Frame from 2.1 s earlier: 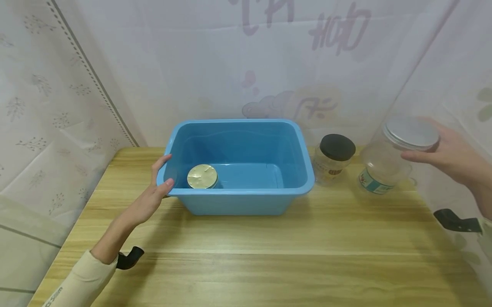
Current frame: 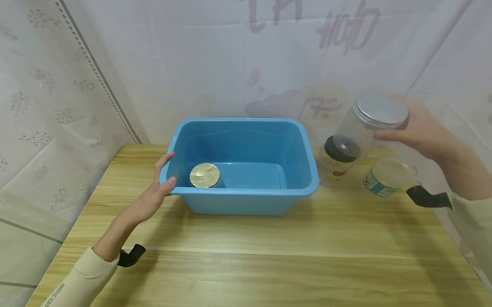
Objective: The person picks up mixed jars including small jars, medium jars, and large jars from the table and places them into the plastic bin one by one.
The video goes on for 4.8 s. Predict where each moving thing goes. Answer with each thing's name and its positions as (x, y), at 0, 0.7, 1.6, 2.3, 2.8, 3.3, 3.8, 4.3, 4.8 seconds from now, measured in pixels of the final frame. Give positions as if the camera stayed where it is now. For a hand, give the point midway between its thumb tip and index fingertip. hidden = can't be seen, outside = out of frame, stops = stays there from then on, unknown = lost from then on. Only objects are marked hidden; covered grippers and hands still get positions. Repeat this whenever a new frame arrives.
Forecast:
clear jar with silver lid: (368, 126) (363, 118) (350, 110) (328, 112) (297, 116) (261, 126) (239, 134) (233, 146) (231, 157)
right hand: (383, 118) (379, 108) (364, 101) (339, 104) (306, 106) (266, 117) (242, 128) (236, 140) (237, 149)

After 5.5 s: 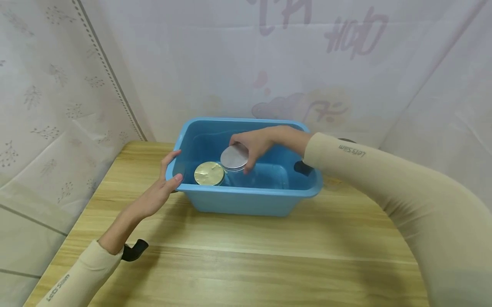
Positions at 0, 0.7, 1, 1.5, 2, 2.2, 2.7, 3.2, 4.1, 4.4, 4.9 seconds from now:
clear jar with silver lid: (238, 165) (239, 173) (239, 174) (247, 177) stops
right hand: (244, 160) (248, 170) (248, 171) (245, 166) (242, 158) (243, 154) (247, 145) (261, 137) (302, 123) (317, 122) (350, 121)

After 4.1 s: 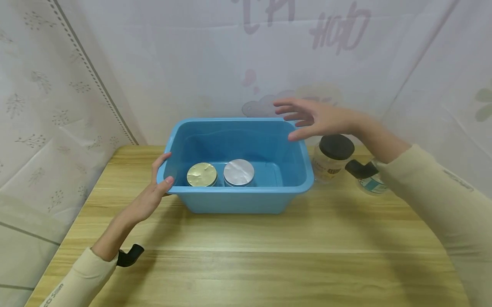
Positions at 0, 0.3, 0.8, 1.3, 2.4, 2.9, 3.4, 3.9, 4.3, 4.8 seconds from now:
right hand: (290, 121) (305, 118) (337, 116) (376, 123) (411, 149) (410, 158) (410, 164) (404, 170) (394, 170) (396, 169)

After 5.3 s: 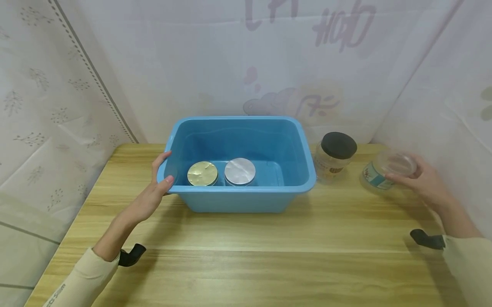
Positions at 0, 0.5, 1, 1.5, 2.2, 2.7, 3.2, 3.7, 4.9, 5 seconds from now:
clear jar with teal label: (387, 171) (392, 165) (394, 158) (397, 152) (401, 139) (401, 132) (394, 125) (383, 120) (364, 112) (362, 111)
right hand: (407, 165) (408, 158) (408, 152) (411, 146) (415, 133) (414, 127) (405, 121) (396, 116) (378, 105) (376, 104)

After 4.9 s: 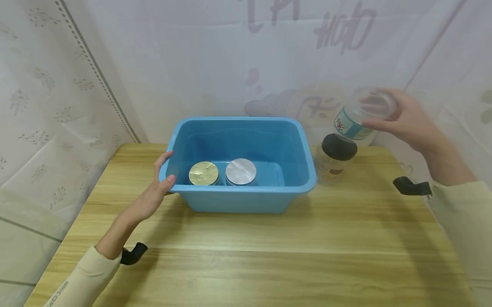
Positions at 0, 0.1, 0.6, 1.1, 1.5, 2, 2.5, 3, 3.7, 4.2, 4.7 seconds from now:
clear jar with teal label: (364, 114) (362, 113) (354, 111) (351, 108) (343, 101) (329, 101) (318, 103) (307, 102) (288, 102) (279, 105) (265, 107)
right hand: (378, 107) (376, 106) (366, 105) (364, 102) (353, 95) (339, 95) (327, 97) (317, 96) (295, 97) (286, 98) (271, 99)

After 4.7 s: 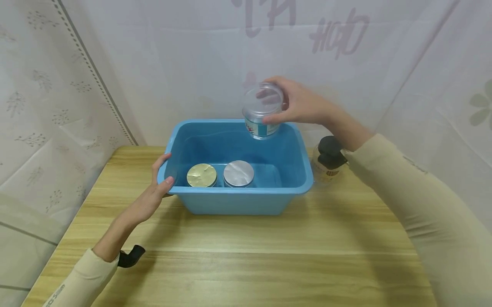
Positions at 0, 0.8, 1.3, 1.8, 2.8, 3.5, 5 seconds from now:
clear jar with teal label: (263, 111) (233, 124) (223, 129) (214, 132) (211, 142) (210, 142) (217, 145)
right hand: (269, 103) (236, 116) (226, 121) (218, 123) (214, 135) (214, 135) (222, 140)

